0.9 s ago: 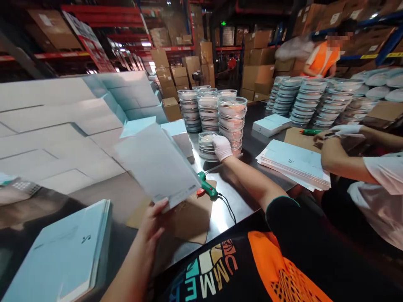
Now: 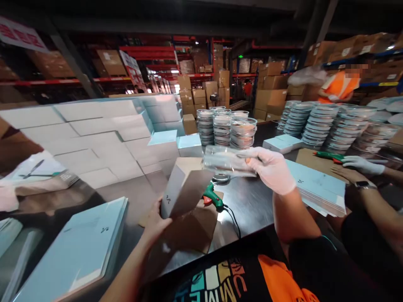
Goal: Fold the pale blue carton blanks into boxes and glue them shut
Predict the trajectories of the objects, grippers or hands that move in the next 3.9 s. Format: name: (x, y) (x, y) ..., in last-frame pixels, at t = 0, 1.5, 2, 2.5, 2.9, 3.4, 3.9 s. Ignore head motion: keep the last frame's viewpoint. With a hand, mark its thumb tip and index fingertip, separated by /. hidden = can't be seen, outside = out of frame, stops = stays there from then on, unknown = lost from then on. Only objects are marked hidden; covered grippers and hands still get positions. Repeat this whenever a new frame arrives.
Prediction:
green hot glue gun: (213, 198) hidden (199, 182) (195, 189) (190, 197) (209, 197) (208, 214)
pale blue carton box: (184, 186) (175, 218) (161, 221) (170, 214) (172, 214) (176, 216) (180, 213)
left hand: (173, 218)/(166, 201) (170, 223)/(159, 212) (135, 224)/(143, 212) (160, 212)/(158, 205) (171, 213)/(166, 204) (158, 211)/(158, 204) (165, 213)/(160, 207)
right hand: (244, 158)/(239, 156) (192, 188)/(193, 179) (207, 192)/(207, 186) unknown

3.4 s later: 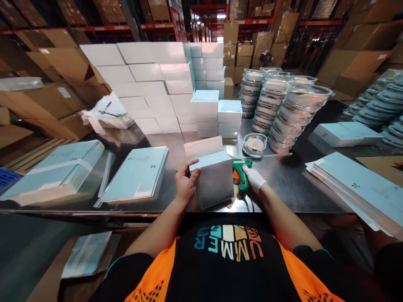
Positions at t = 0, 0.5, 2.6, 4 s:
green hot glue gun: (241, 170) (242, 185) (242, 185) (236, 163)
pale blue carton box: (212, 176) (217, 175) (236, 100) (236, 100)
pale blue carton box: hidden hidden (211, 163) (196, 169)
left hand: (200, 167)/(198, 161) (206, 171)/(200, 164) (211, 170)/(197, 154) (174, 168)/(174, 156)
right hand: (240, 160)/(241, 169) (223, 169)/(222, 155) (239, 170)/(219, 151) (238, 176)/(241, 163)

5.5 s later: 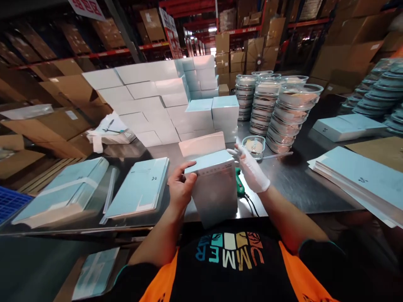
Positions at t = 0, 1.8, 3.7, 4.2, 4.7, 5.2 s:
green hot glue gun: (239, 182) hidden (271, 151) (229, 173) (244, 172) (248, 171)
pale blue carton box: (213, 183) (225, 185) (214, 180) (220, 180) (215, 180) (212, 178)
left hand: (192, 172)/(192, 165) (218, 210)/(210, 191) (202, 178)/(200, 171) (216, 182)/(210, 172) (211, 181)/(205, 172) (209, 181)/(202, 173)
right hand: (233, 154)/(230, 150) (229, 173)/(227, 152) (255, 174)/(257, 163) (233, 187)/(231, 184) (243, 186)/(244, 184) (247, 185)/(248, 181)

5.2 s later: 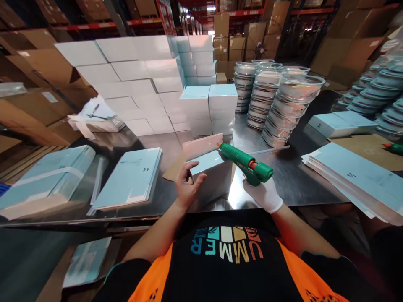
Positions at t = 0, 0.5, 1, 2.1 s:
green hot glue gun: (246, 164) (252, 158) (234, 168) (228, 159)
pale blue carton box: (208, 170) (208, 173) (207, 175) (213, 180)
left hand: (205, 173)/(197, 164) (200, 174)/(194, 165) (190, 170)/(188, 162) (210, 196)/(219, 182)
right hand: (243, 178)/(244, 174) (245, 175)/(244, 173) (235, 154)/(234, 155) (225, 190)/(219, 172)

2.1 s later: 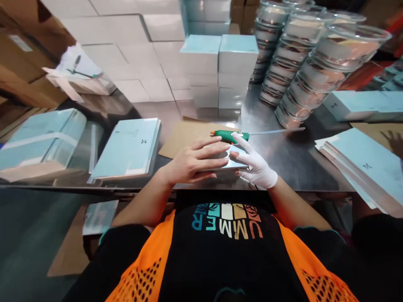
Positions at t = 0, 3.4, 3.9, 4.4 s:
pale blue carton box: (224, 164) (209, 28) stops
brown cardboard mat: (186, 139) (186, 139) (186, 139) (206, 150)
left hand: (217, 178)/(228, 164) (208, 92)/(202, 94) (245, 99)/(241, 105) (191, 157)/(188, 149)
right hand: (233, 172)/(229, 153) (238, 89)/(240, 88) (240, 98)/(234, 110) (240, 157)/(243, 148)

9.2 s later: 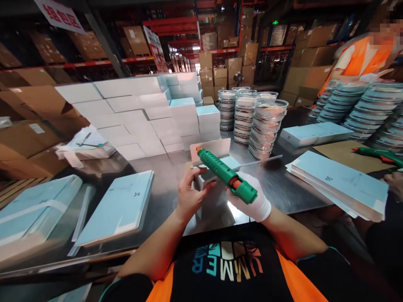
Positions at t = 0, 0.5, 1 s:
green hot glue gun: (225, 174) (238, 165) hidden
left hand: (215, 181)/(205, 172) (197, 173)/(193, 166) (204, 176)/(201, 170)
right hand: (228, 186)/(228, 188) (231, 161)/(231, 168) (229, 156)/(225, 151)

